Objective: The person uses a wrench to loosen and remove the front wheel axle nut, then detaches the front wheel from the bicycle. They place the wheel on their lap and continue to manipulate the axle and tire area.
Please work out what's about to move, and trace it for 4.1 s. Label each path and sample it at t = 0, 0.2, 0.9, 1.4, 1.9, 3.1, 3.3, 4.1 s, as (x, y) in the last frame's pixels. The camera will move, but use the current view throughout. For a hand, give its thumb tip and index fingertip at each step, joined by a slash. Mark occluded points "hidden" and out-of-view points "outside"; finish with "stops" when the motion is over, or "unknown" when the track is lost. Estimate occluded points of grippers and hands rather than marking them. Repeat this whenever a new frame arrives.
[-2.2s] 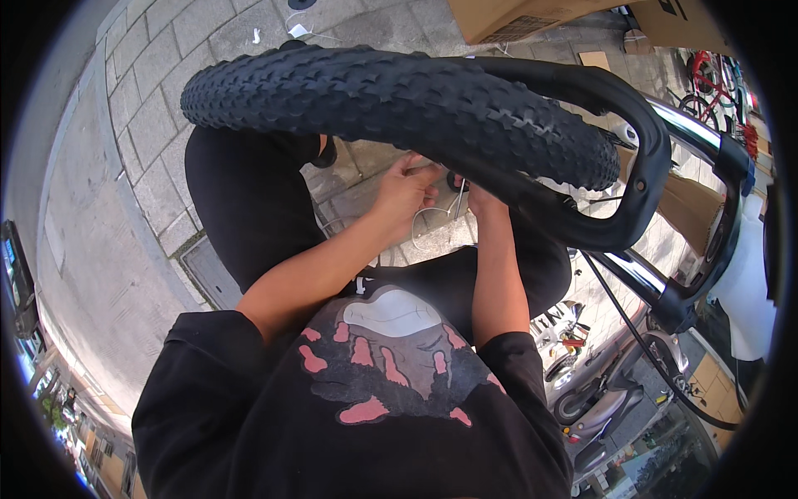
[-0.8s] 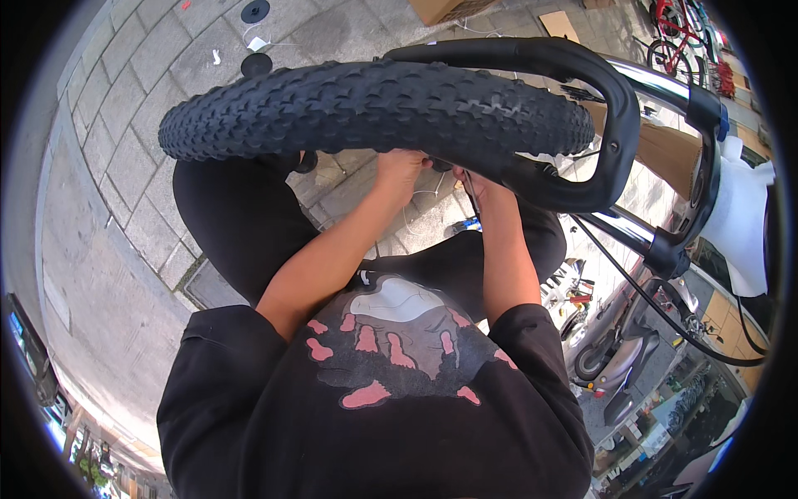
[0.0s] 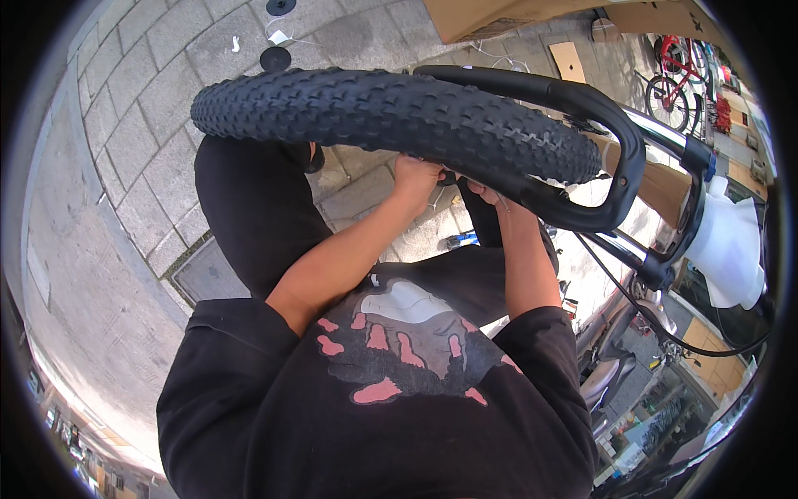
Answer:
metal hex wrench: (501, 201) (511, 204) (503, 198) (511, 196) (514, 195) (510, 205) (495, 210) (456, 202)
left hand: (448, 162)/(443, 151) (447, 162)/(442, 153) (445, 159)/(442, 151) (458, 159)/(453, 149) (467, 156)/(457, 143) (460, 154)/(452, 141) (450, 157)/(447, 150) (446, 157)/(440, 147)
right hand: (514, 140)/(481, 131) (506, 134)/(480, 135) (497, 135)/(482, 138) (492, 140)/(483, 145) (490, 142)/(484, 149) (490, 153)/(488, 152) (471, 156)/(477, 147) (459, 162)/(458, 160)

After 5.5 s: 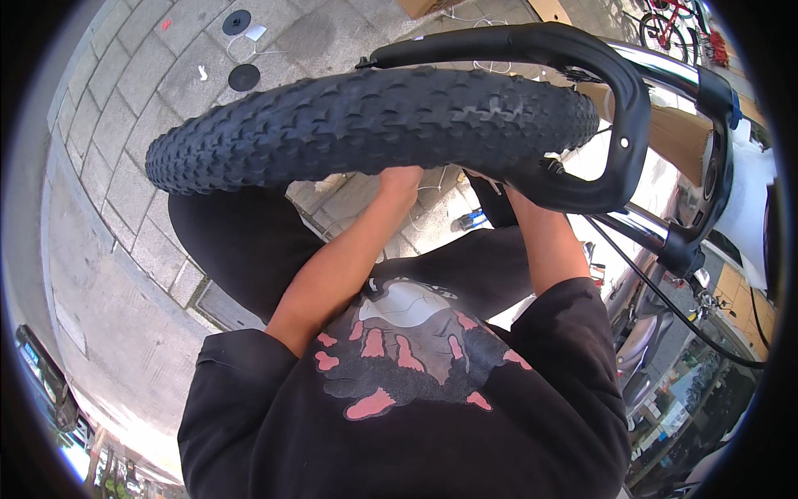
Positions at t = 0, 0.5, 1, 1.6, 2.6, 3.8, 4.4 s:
metal hex wrench: (489, 182) (493, 185) (463, 190) (514, 173) (478, 179) hidden hidden
left hand: (429, 139)/(410, 121) (442, 132)/(427, 117) (445, 129)/(432, 124) (450, 132)/(423, 113) (450, 133)/(443, 127) (421, 157)/(410, 134) (412, 162)/(407, 141)
right hand: (478, 110)/(473, 108) (466, 135)/(468, 120) (455, 134)/(452, 129) (478, 112)/(475, 122) (455, 133)/(450, 143) (436, 164)/(438, 138) (433, 154)/(432, 137)

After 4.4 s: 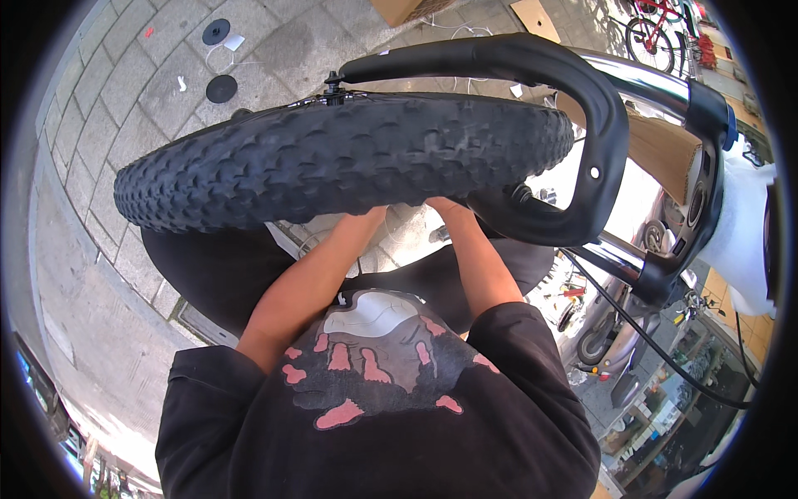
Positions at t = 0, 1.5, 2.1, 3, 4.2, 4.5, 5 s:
left hand: (386, 176)/(381, 155) (411, 151)/(400, 139) (420, 152)/(407, 132) (414, 145)/(405, 136) (407, 149)/(387, 133) (404, 153)/(388, 134) (403, 171)/(388, 146)
right hand: (406, 169)/(405, 150) (405, 155)/(398, 151) (397, 153)/(397, 138) (399, 161)/(402, 144) (397, 158)/(397, 140) (395, 155)/(393, 137) (391, 161)/(394, 136)

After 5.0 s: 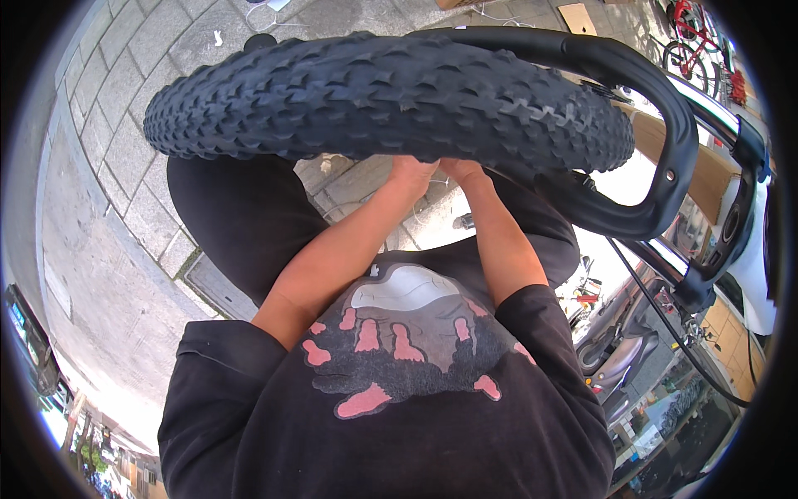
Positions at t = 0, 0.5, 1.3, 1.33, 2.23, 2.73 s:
metal hex wrench: hidden (442, 177) (424, 99) stops
left hand: (444, 153)/(431, 125) (448, 138)/(437, 122) (417, 112)/(416, 107) (415, 110)/(414, 105) (402, 102)/(407, 99) (403, 103)/(407, 99)
right hand: (430, 142)/(436, 117) (444, 165)/(435, 155) (423, 112)/(420, 108) (422, 111)/(420, 106) stops

